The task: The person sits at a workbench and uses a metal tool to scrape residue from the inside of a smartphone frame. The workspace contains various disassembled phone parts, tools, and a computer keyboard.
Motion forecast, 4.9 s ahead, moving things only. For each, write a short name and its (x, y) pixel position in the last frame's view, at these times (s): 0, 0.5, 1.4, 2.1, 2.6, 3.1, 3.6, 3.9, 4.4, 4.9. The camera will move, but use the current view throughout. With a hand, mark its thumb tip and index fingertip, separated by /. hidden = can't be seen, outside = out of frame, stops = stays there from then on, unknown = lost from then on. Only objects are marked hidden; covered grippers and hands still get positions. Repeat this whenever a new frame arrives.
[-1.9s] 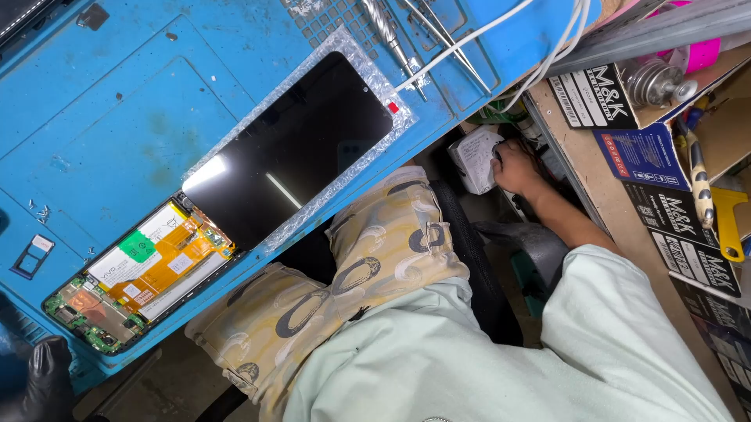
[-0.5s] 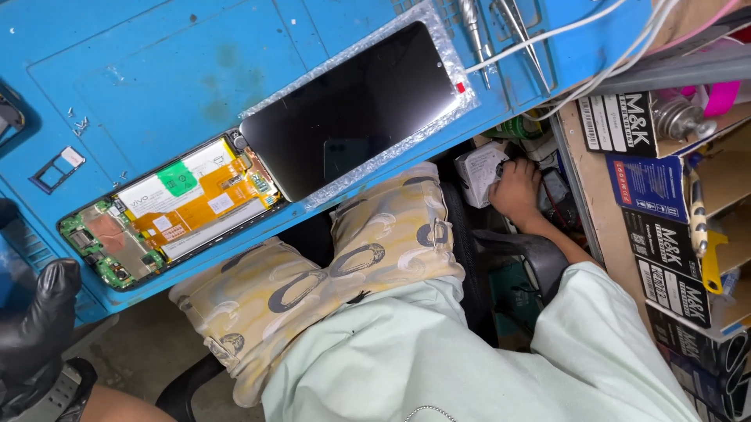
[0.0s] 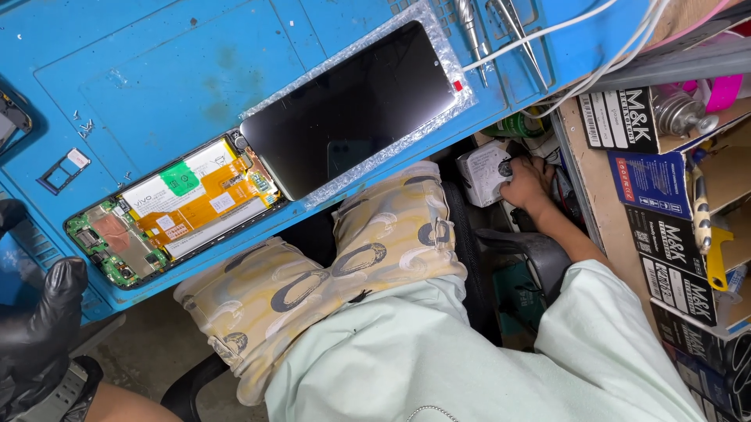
right hand: (505, 182)/(512, 167) (511, 177)/(505, 174) (488, 196)/(495, 174) (475, 193)/(482, 177) (478, 193)/(476, 176) (475, 222)/(478, 222) (399, 273)/(410, 214) (340, 252)/(363, 174) (360, 222)/(364, 167) (366, 223)/(373, 174)

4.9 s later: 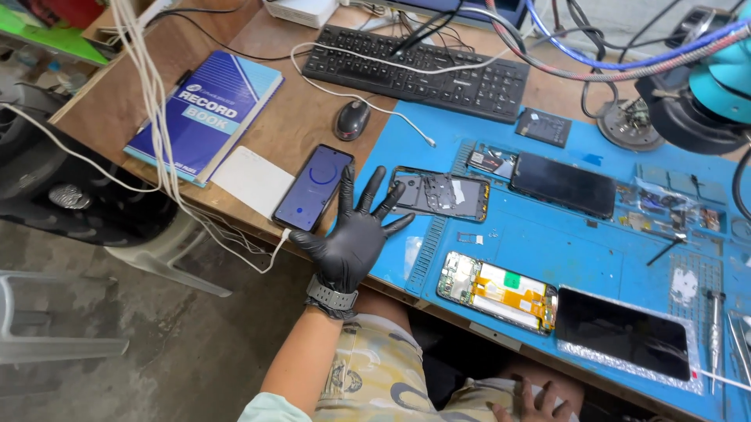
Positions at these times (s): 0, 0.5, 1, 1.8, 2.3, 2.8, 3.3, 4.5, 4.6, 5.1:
left hand: (299, 236)/(348, 164) (294, 216)/(355, 166) (306, 216)/(366, 174) (319, 220)/(371, 178) (329, 221)/(386, 183) (461, 312)/(473, 281) (481, 312)/(486, 286) (477, 301)/(494, 302) stops

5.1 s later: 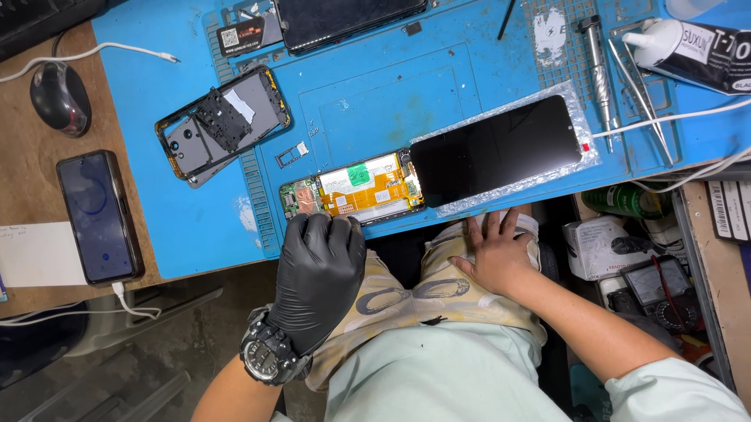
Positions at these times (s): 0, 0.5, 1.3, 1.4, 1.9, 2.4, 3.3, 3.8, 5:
opened phone body with battery and orange flex cable: (351, 191) (349, 192) (362, 196) (363, 197) (364, 203) stops
left hand: (327, 231)/(347, 223) (337, 235)/(348, 227) (325, 264)/(303, 208) (326, 266)/(305, 207) (329, 266)/(308, 206) (314, 244)/(304, 202) stops
right hand: (453, 259)/(473, 219) (454, 259)/(474, 220) (451, 293)/(450, 270) (449, 271)/(458, 231) (502, 214)/(539, 158) (511, 211)/(491, 116) (457, 223)/(426, 174) (498, 199)/(487, 119) (448, 241)/(430, 166)

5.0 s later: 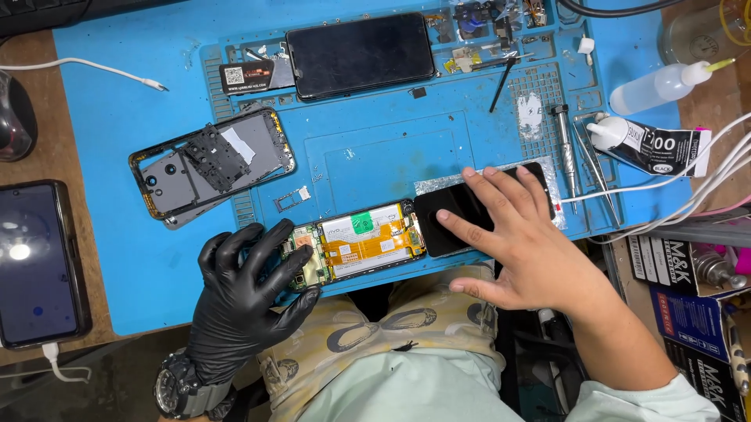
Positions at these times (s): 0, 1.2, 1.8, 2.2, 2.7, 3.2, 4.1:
right hand: (451, 287)/(439, 217) (516, 221)/(512, 190) (491, 266)/(491, 203) (501, 281)/(498, 224) (483, 264)/(483, 194) (477, 278)/(473, 223) (466, 278)/(460, 217)

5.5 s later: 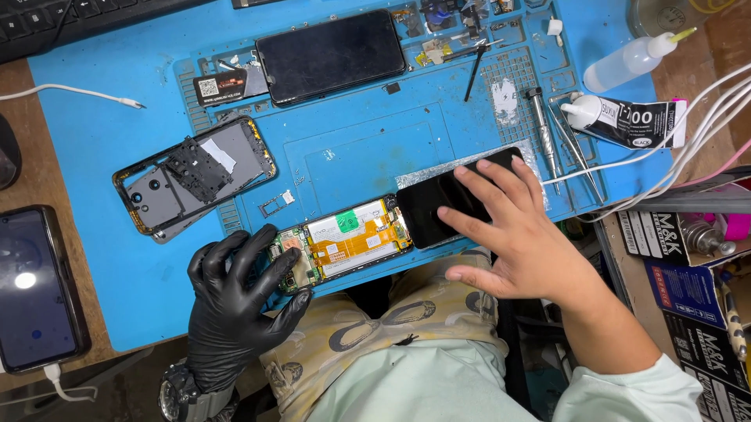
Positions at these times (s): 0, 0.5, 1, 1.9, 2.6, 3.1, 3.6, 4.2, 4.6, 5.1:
black hollow phone frame: (196, 175) (196, 175) (196, 175) (202, 170) (174, 132) (240, 345) (234, 317) (212, 330) (223, 380) (234, 394)
metal tweezers: (575, 152) (575, 152) (575, 152) (575, 152) (575, 152) (571, 146) (584, 170) (594, 280) (437, 344) (346, 342)
left hand: (307, 290)/(294, 253) (304, 287)/(293, 255) (294, 295)/(268, 262) (205, 213)/(186, 132) (177, 235)/(156, 142) (195, 400)/(246, 298) (185, 363)/(243, 259) (162, 390)/(223, 266) outside/(240, 302) outside/(253, 361)
right hand: (447, 277)/(440, 215) (429, 285)/(420, 217) (419, 375)/(410, 357) (423, 340)/(421, 329) (461, 321)/(458, 317) (587, 183)/(594, 175) (599, 208)/(604, 203) (584, 327)/(573, 316) (455, 360)/(432, 349) (342, 374)/(334, 387)

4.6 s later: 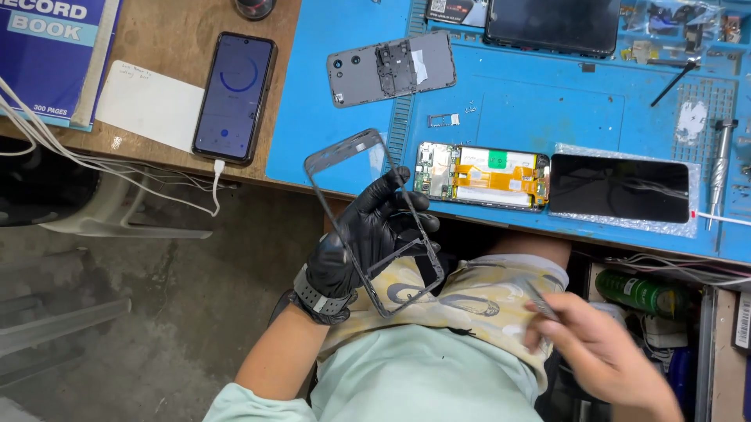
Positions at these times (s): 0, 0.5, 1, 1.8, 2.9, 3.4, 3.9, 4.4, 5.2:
black hollow phone frame: (374, 222) (356, 248) (347, 247) (365, 236) (387, 214) (386, 208) (389, 208) (396, 214) (401, 212)
metal tweezers: (540, 301) (463, 258) (444, 279) (445, 267) (461, 252) (460, 258) (461, 249) stops
left hand: (353, 247)/(406, 173) (356, 310)/(398, 222) (358, 319)/(397, 231) (367, 271)/(412, 225) (364, 271)/(434, 198) (372, 269)/(436, 195) (376, 282)/(437, 198) (392, 296)/(437, 198) (394, 284)/(437, 201)
right hand: (547, 326)/(524, 309) (441, 286)/(426, 294) (465, 295)/(452, 274) (474, 293)/(468, 275) (474, 265)/(471, 251) (480, 266)/(465, 247) (480, 258)/(474, 250) (483, 255)/(471, 253) (484, 249)/(474, 250)

